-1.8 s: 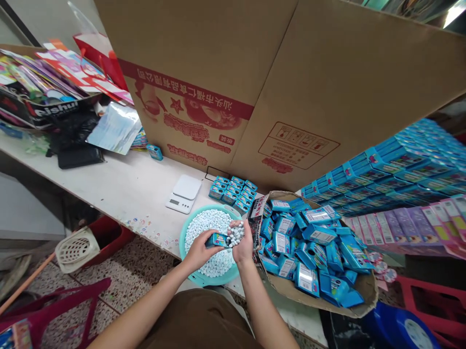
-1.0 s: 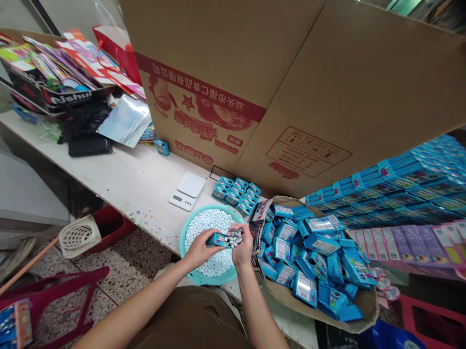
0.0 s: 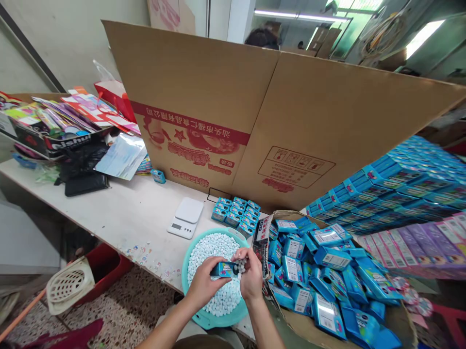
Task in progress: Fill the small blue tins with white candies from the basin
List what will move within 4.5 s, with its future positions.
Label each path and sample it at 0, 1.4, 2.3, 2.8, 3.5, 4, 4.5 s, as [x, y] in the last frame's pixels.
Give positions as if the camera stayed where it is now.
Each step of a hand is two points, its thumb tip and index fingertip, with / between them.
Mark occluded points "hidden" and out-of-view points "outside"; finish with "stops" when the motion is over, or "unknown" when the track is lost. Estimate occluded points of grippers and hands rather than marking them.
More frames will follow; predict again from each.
small blue tin: [225, 269] [226, 277] [211, 272] [207, 269] [213, 272] stops
left hand: [230, 279]/[227, 262] [231, 285]/[227, 269] [213, 279]/[211, 267] [208, 274]/[207, 261] [212, 279]/[213, 266] [216, 285]/[217, 268] [216, 283]/[216, 267]
right hand: [250, 249]/[242, 259] [247, 255]/[237, 264] [230, 255]/[231, 253] [221, 260]/[221, 259] [248, 254]/[245, 260] [252, 254]/[244, 265] [246, 251]/[236, 260]

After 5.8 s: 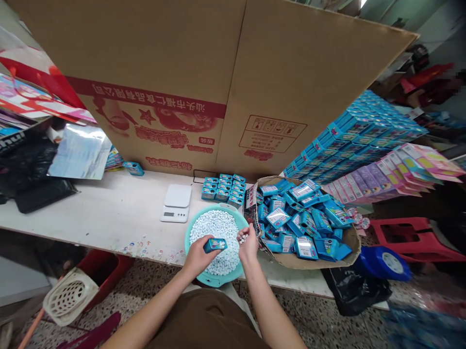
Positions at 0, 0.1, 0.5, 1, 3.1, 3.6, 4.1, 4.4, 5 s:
small blue tin: [215, 245] [212, 247] [206, 244] [207, 247] [207, 193] [210, 196] stops
small blue tin: [277, 218] [277, 218] [277, 218] [277, 218] [277, 218] [277, 218] [280, 209] [264, 208] [195, 259]
left hand: [219, 251]/[215, 240] [217, 250]/[213, 239] [212, 248]/[208, 238] [211, 250]/[207, 240] [211, 191]/[205, 187] [282, 205]/[279, 200] [292, 214]/[285, 203] [276, 212]/[265, 203] [180, 242]/[201, 232]

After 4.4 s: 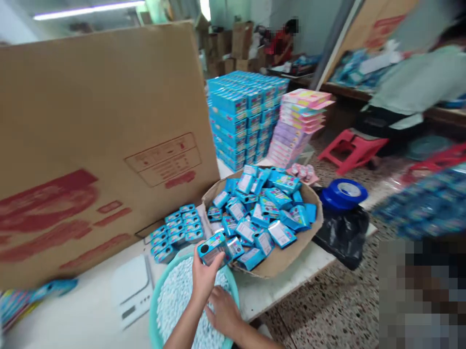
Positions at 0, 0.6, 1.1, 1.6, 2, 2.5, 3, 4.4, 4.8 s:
small blue tin: [212, 247] outside outside outside [189, 343] [199, 338] [193, 344] [197, 334] [197, 334]
handful of white candies: hidden hidden hidden hidden [196, 314] [193, 327] [187, 336] [178, 340] [177, 348]
left hand: [218, 251]/[207, 243] outside outside outside outside outside outside outside outside
right hand: [207, 307]/[205, 304] [189, 292]/[187, 281] [185, 304]/[187, 306] unknown

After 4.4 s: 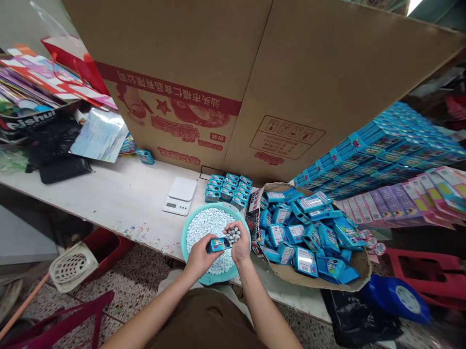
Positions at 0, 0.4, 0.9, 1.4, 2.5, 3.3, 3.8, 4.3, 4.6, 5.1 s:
small blue tin: [218, 244] [218, 245] [216, 246] [218, 244] [194, 240] [197, 234] [204, 243] [216, 249] stops
left hand: [223, 250]/[220, 239] [222, 253]/[219, 242] [220, 253]/[217, 241] [222, 251]/[219, 241] [197, 245]/[192, 236] [201, 239]/[195, 230] [206, 247]/[204, 238] [218, 256]/[216, 243] [220, 253]/[217, 241] [222, 252]/[219, 241]
right hand: [239, 221]/[233, 230] [238, 222]/[231, 234] [239, 221]/[232, 235] [241, 221]/[228, 229] [222, 218]/[222, 216] [214, 226]/[212, 232] [239, 219]/[236, 227] [243, 222]/[238, 232] stops

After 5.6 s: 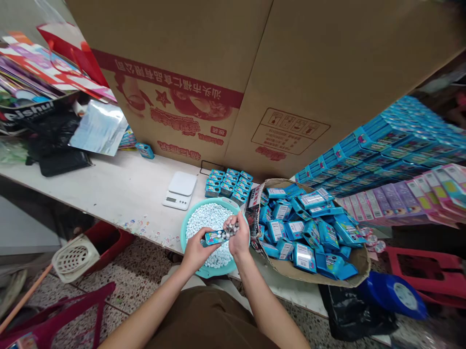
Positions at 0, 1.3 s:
small blue tin: [215, 238] [205, 243]
left hand: [219, 244]/[216, 233] [209, 245]/[204, 237]
right hand: [240, 212]/[234, 225] [244, 226]/[239, 236]

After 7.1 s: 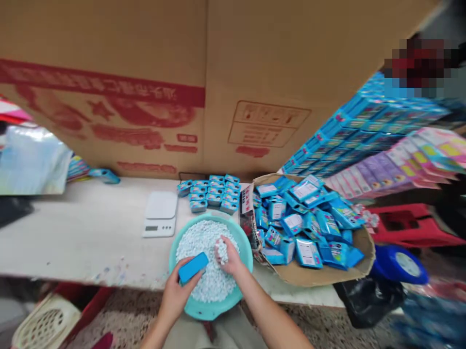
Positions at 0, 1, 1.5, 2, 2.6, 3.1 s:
small blue tin: [193, 268] [202, 298] [198, 295] [219, 285] [218, 281] [215, 279]
handful of white candies: hidden [243, 275] [232, 271] [239, 261] [236, 261] [234, 260]
left hand: [200, 273]/[192, 260] [208, 326]/[203, 288] [204, 305]/[195, 283] [216, 297]/[218, 275] [219, 293]/[220, 270] [218, 290]/[214, 269]

